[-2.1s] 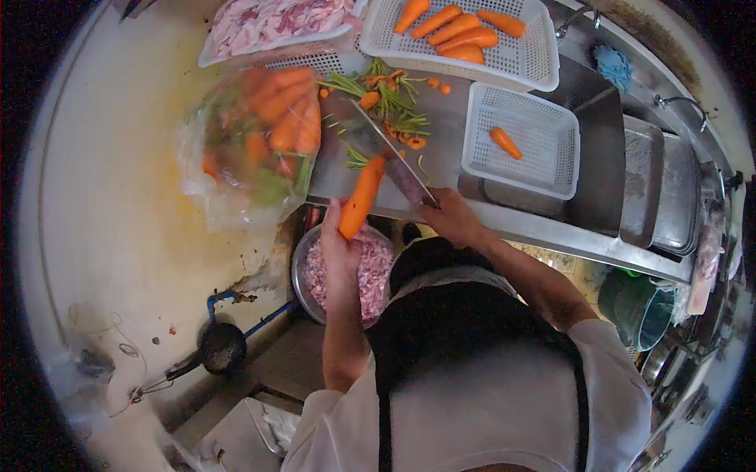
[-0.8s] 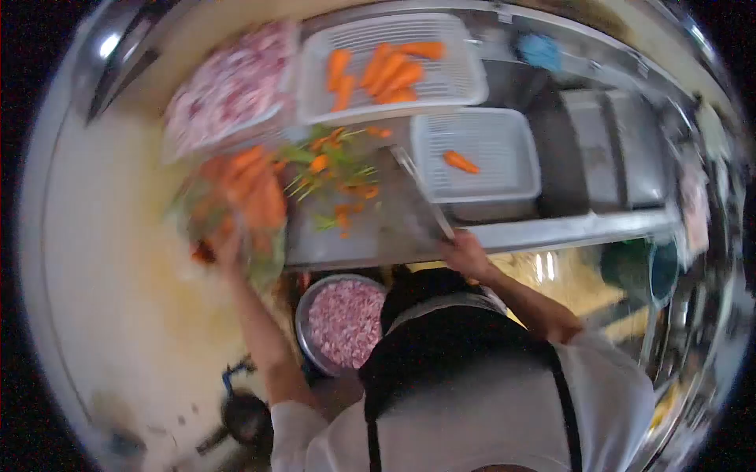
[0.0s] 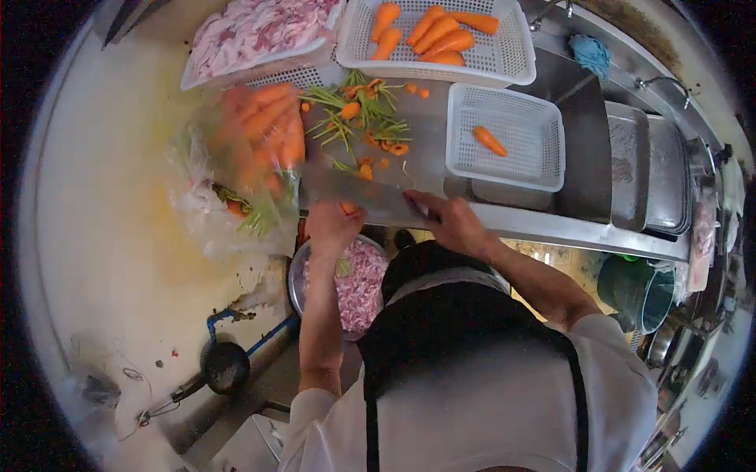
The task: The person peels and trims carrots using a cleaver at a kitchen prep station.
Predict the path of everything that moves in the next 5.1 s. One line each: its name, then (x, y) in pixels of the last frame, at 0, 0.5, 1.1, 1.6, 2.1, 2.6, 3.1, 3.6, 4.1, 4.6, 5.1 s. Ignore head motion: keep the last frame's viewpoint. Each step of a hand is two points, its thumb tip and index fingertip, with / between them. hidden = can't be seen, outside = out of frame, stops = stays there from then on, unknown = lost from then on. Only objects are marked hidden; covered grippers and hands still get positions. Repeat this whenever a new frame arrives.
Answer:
steel cleaver: (360, 197) (361, 193) (380, 185) (340, 233) (339, 231) (380, 181) (458, 125) (459, 153) (444, 170) (438, 167) (466, 178)
thick carrot: (347, 210) (336, 208) (336, 196) (348, 193) (350, 195) (327, 215) (388, 46) (409, 34) (431, 23) stops
left hand: (355, 212)/(346, 194) (351, 213)/(337, 192) (347, 200)/(342, 178) (369, 215)/(356, 192) (365, 207)/(352, 184) (338, 227)/(325, 204) (365, 65)/(355, 52) (233, 171)/(233, 168) (254, 109)/(252, 100) (252, 135)/(247, 128) (254, 116)/(262, 104)
right hand: (425, 220)/(411, 192) (419, 204)/(406, 185) (432, 184)/(420, 159) (429, 229)/(396, 191) (415, 221)/(388, 191) (430, 193)/(421, 178) (462, 182)/(466, 187) (471, 215)/(469, 209) (462, 220)/(461, 209) (457, 217)/(455, 214) (487, 230)/(483, 217)

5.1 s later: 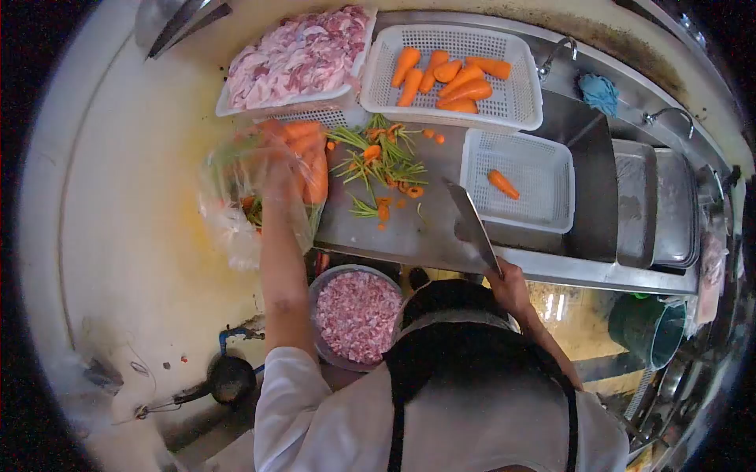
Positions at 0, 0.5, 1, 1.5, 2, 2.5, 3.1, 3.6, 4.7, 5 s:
steel cleaver: (472, 224) (472, 224) (469, 227) (428, 238) (363, 281) (357, 257) (392, 203) (348, 279) (409, 208) (452, 190)
long carrot: hidden hidden (255, 178) (308, 231) (372, 234) (369, 233) (335, 236) (360, 232) (342, 233) (379, 83)
left hand: (283, 156)/(290, 145) (295, 154)/(294, 147) (254, 190)/(255, 185) (325, 249)/(306, 234) (375, 273)/(365, 258) (373, 270)/(366, 253) (349, 246)/(325, 229) (369, 251)/(347, 229) (319, 250)/(321, 239) (352, 138)/(341, 123)
right hand: (490, 273)/(487, 261) (485, 271)/(484, 260) (483, 272)/(480, 260) (466, 253)/(459, 228) (440, 269)/(416, 239) (421, 255)/(403, 230) (435, 241)/(426, 228) (415, 262)/(397, 238) (440, 253)/(441, 246) (455, 247)/(458, 250)

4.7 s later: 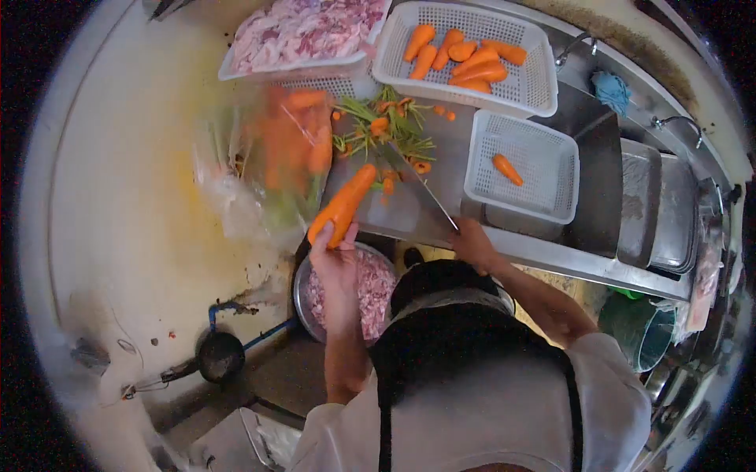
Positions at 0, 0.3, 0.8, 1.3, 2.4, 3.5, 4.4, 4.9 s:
steel cleaver: (416, 183) (462, 168) (485, 181) (463, 188) (431, 197) (365, 239) (373, 192) (461, 169)
long carrot: (343, 205) (394, 55) (415, 66) (436, 78) stops
short carrot: hidden hidden hidden hidden (385, 221) (371, 219) (361, 219) (412, 56)
left hand: (322, 219)/(324, 209) (370, 101)/(357, 85) (257, 153)/(247, 149) (239, 177)/(228, 170) (400, 219)/(393, 204) (378, 253)/(369, 236) (338, 216)/(353, 212) (343, 93)/(354, 84)
right hand: (445, 231)/(446, 225) (461, 226)/(463, 230) (487, 237)/(492, 250) (475, 243)/(478, 246) (476, 229)/(470, 207) (429, 236)/(411, 211) (421, 234)/(414, 208) (465, 227)/(468, 231)

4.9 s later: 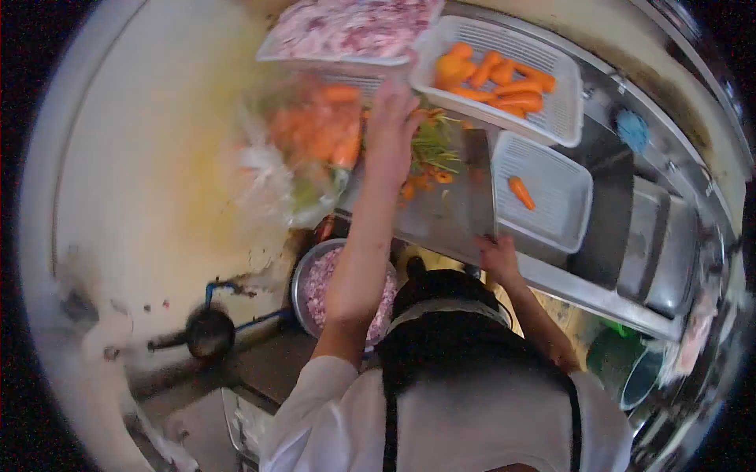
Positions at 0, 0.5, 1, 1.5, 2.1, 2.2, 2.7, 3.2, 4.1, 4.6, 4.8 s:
steel cleaver: (482, 185) (507, 200) (488, 219) (479, 208) (382, 237) (382, 236) (377, 244) (422, 189) (442, 203) (506, 199) (526, 207)
short carrot: (452, 70) (480, 78) stops
long thick carrot: hidden (241, 152) (246, 159) (261, 189) (392, 203) (395, 205) (395, 213) (376, 214) (366, 190) (504, 111) (552, 89)
left hand: (392, 92)/(400, 86) (245, 158)/(231, 156) (251, 148)/(236, 147) (279, 188)/(250, 178) (406, 223)/(396, 202) (407, 224)/(399, 202) (399, 230)/(395, 209) (400, 226)/(384, 205) (347, 200)/(347, 192) (356, 130)/(351, 126) (268, 168)/(264, 167)
right hand: (478, 241)/(480, 246) (498, 252)/(501, 261) (496, 262)/(498, 252) (492, 250)/(493, 238) (461, 255)/(450, 223) (456, 252)/(444, 219) (447, 251)/(436, 222) (459, 222)/(452, 208) (465, 251)/(463, 244) (496, 254)/(496, 260) (507, 260)/(507, 268)

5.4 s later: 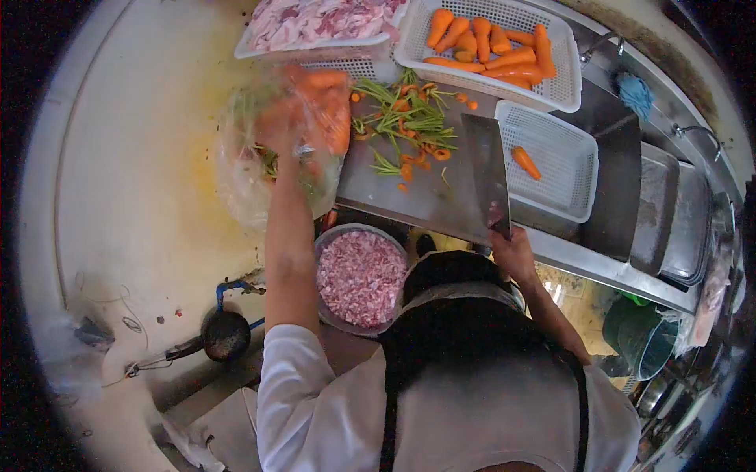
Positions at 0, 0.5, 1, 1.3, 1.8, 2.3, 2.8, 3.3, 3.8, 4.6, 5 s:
steel cleaver: (487, 171) (509, 180) (465, 184) (456, 187) (468, 154) (402, 219) (387, 229) (434, 178) (513, 155) (488, 163) (499, 177)
large tapered carrot: (274, 122) (266, 141) (397, 178) (397, 188) (332, 150) (406, 183) (399, 193) (369, 212) (443, 53) (524, 36) (524, 36)
left hand: (298, 114)/(282, 101) (268, 164)/(258, 168) (395, 208)/(385, 185) (396, 220)/(388, 200) (257, 154)/(301, 124) (405, 205)/(396, 189) (399, 223)/(384, 197) (382, 230)/(372, 199) (421, 78)/(407, 61) (286, 154)/(275, 153) (279, 166)/(268, 165)
right hand: (493, 234)/(493, 237) (509, 239)/(509, 243) (485, 214)/(485, 205) (467, 215)/(461, 195) (481, 214)/(479, 204) (480, 231)/(467, 198) (465, 230)/(452, 201) (480, 203)/(473, 186) (510, 214)/(510, 216) (497, 227)/(494, 221) (503, 236)/(503, 231)

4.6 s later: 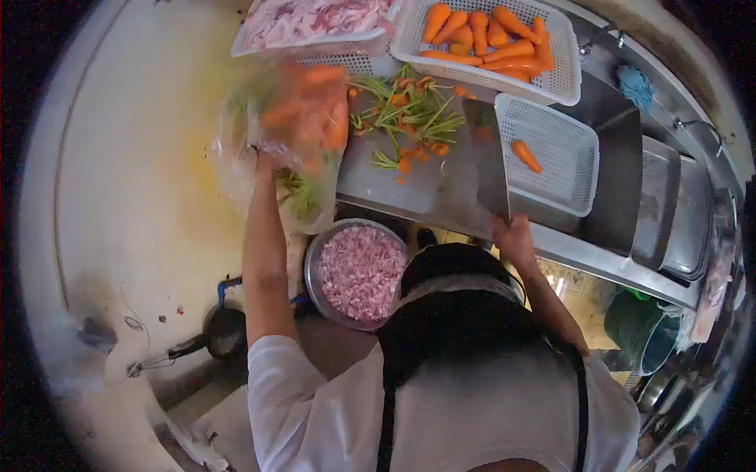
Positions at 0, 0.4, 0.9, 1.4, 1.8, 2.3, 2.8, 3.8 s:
steel cleaver: (487, 157) (498, 171) (480, 155) (426, 167) (454, 153) (438, 196) (385, 207) (378, 184)
stout carrot: hidden (267, 133) (304, 154) (412, 181) (302, 151) (402, 169) (395, 176) (389, 160)
left hand: (283, 151)/(273, 150) (277, 163)/(266, 162) (332, 163)/(316, 137) (412, 203)/(404, 178) (263, 141)/(278, 123) (417, 186)/(401, 153) (394, 213)/(385, 187) (393, 186)/(379, 166)
right hand: (496, 221)/(494, 215) (502, 231)/(503, 226) (494, 215)/(492, 206) (468, 208)/(460, 184) (475, 215)/(473, 209) (488, 199)/(487, 175) (454, 213)/(444, 185) (438, 211)/(435, 180)

